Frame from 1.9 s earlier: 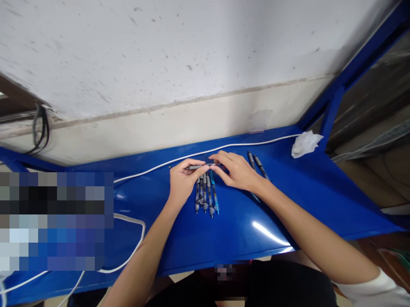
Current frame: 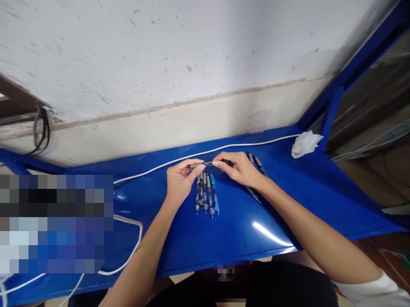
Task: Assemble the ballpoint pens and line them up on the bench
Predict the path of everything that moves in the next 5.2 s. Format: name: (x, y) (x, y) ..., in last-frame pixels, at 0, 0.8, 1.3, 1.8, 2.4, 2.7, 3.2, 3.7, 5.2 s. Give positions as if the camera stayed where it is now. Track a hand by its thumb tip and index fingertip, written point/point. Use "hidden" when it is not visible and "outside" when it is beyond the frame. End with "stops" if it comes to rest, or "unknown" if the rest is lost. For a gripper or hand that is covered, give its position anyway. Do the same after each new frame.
grey and black ballpoint pen: (210, 163) (232, 151) (247, 154) (245, 153) (220, 140) (231, 146) (245, 159) (260, 154) (270, 173)
grey and black ballpoint pen: (197, 194) (197, 194) (197, 194) (197, 194) (197, 191) (195, 181) (203, 180) (203, 180) (207, 165)
left hand: (205, 166)/(203, 162) (192, 156)/(196, 158) (200, 171)/(201, 169) (197, 172)/(197, 168) (197, 167)/(198, 167) (188, 157)/(192, 157) (190, 157)/(194, 158) (191, 158)/(195, 158) (204, 164)/(204, 161)
right hand: (214, 163)/(213, 167) (236, 134)/(236, 139) (257, 135)/(259, 146) (252, 132)/(256, 142) (227, 147)/(227, 141) (230, 144)/(227, 146) (238, 158)/(230, 143) (246, 149)/(246, 150) (213, 170)/(214, 170)

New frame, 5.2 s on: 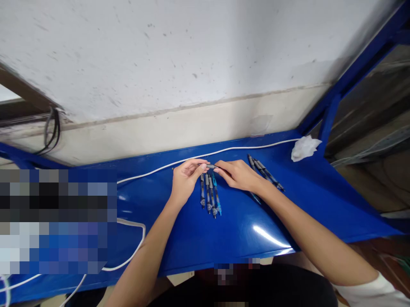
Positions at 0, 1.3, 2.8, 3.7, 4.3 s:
left hand: (207, 165)/(207, 163) (202, 165)/(195, 181) (210, 168)/(206, 161) stops
right hand: (216, 171)/(216, 172) (210, 176)/(216, 183) (215, 171)/(218, 176) (215, 172)/(216, 172) (216, 170)/(212, 168)

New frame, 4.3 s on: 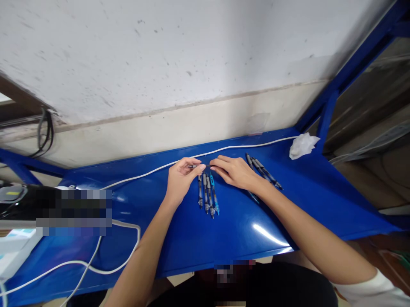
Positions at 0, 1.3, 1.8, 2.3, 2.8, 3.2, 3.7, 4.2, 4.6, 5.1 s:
left hand: (206, 167)/(201, 163) (210, 172)/(209, 169) (209, 172)/(209, 168) (208, 170)/(208, 166) (208, 170)/(207, 166) (208, 170)/(207, 165) (208, 170)/(207, 165) (207, 170)/(209, 166) stops
right hand: (213, 170)/(209, 168) (213, 172)/(212, 172) (212, 171)/(212, 172) (213, 169)/(209, 169) (213, 170)/(210, 169) (213, 170)/(210, 168) (213, 169)/(212, 169) (213, 169)/(211, 171) (213, 169)/(210, 170) (212, 163)/(221, 175)

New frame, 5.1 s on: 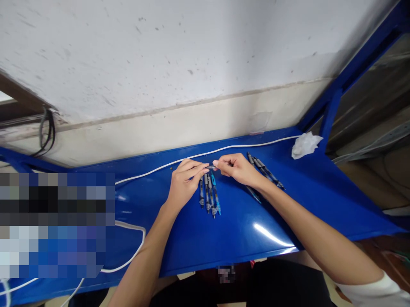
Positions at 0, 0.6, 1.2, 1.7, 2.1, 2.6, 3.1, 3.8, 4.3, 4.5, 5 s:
grey and black ballpoint pen: (212, 166) (213, 159) (219, 159) (256, 153) (259, 150) (253, 146) (274, 155) (275, 169) (272, 172) stops
grey and black ballpoint pen: (202, 192) (202, 192) (202, 192) (202, 192) (199, 195) (196, 189) (192, 175) (185, 168) (193, 178) (206, 179) (195, 157)
left hand: (208, 169)/(213, 167) (210, 170)/(214, 162) (211, 170)/(214, 167) (203, 172)/(198, 177) (204, 173)/(200, 175) (201, 178)/(203, 171) (200, 173)/(204, 167) (201, 174)/(211, 169) (208, 172)/(201, 166) (209, 171)/(201, 167) (181, 156)/(186, 155)
right hand: (214, 162)/(222, 174) (219, 156)/(218, 156) (222, 151)/(227, 153) (265, 134)/(267, 145) (267, 134)/(267, 145) (262, 130)/(265, 142) (275, 164)/(265, 156) (271, 179)/(266, 167) (271, 178)/(266, 162) (237, 177)/(233, 159) (207, 163)/(204, 160)

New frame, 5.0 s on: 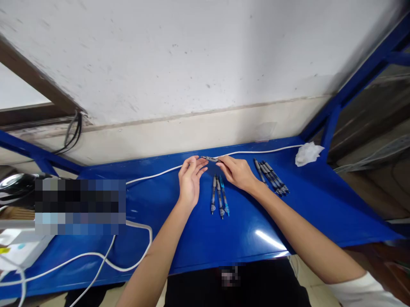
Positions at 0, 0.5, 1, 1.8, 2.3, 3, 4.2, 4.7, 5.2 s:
left hand: (195, 159)/(198, 158) (211, 164)/(214, 157) (208, 163)/(211, 161) (210, 163)/(210, 164) (209, 163)/(207, 165) (212, 164)/(209, 167) (215, 166)/(211, 162) (214, 166)/(212, 163) (203, 160)/(202, 162)
right hand: (218, 166)/(215, 164) (219, 169)/(216, 171) (215, 171)/(213, 172) (216, 171)/(217, 174) (215, 172)/(216, 174) (216, 172)/(216, 171) (217, 170)/(217, 170) (217, 169)/(216, 169) (218, 168)/(214, 166)

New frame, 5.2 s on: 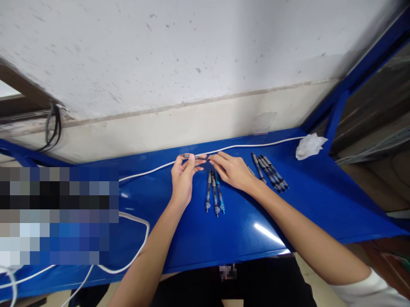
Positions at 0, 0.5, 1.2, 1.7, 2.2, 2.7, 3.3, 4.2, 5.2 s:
grey and black ballpoint pen: (195, 157) (191, 157) (206, 160) (207, 161) (206, 160) (206, 160) (206, 161) (207, 161) (212, 155)
left hand: (196, 155)/(195, 158) (189, 153)/(188, 156) (207, 161)/(206, 159) (208, 163)/(208, 158) (207, 162)/(207, 158) (206, 161)/(206, 158) (206, 161)/(206, 158) (206, 162)/(206, 158) (204, 160)/(204, 160)
right hand: (212, 164)/(209, 161) (212, 163)/(211, 161) (211, 165)/(212, 165) (211, 165)/(213, 163) (212, 164)/(211, 165) (211, 165)/(211, 164) (212, 164)/(212, 166) (211, 163)/(211, 169) (215, 154)/(220, 157)

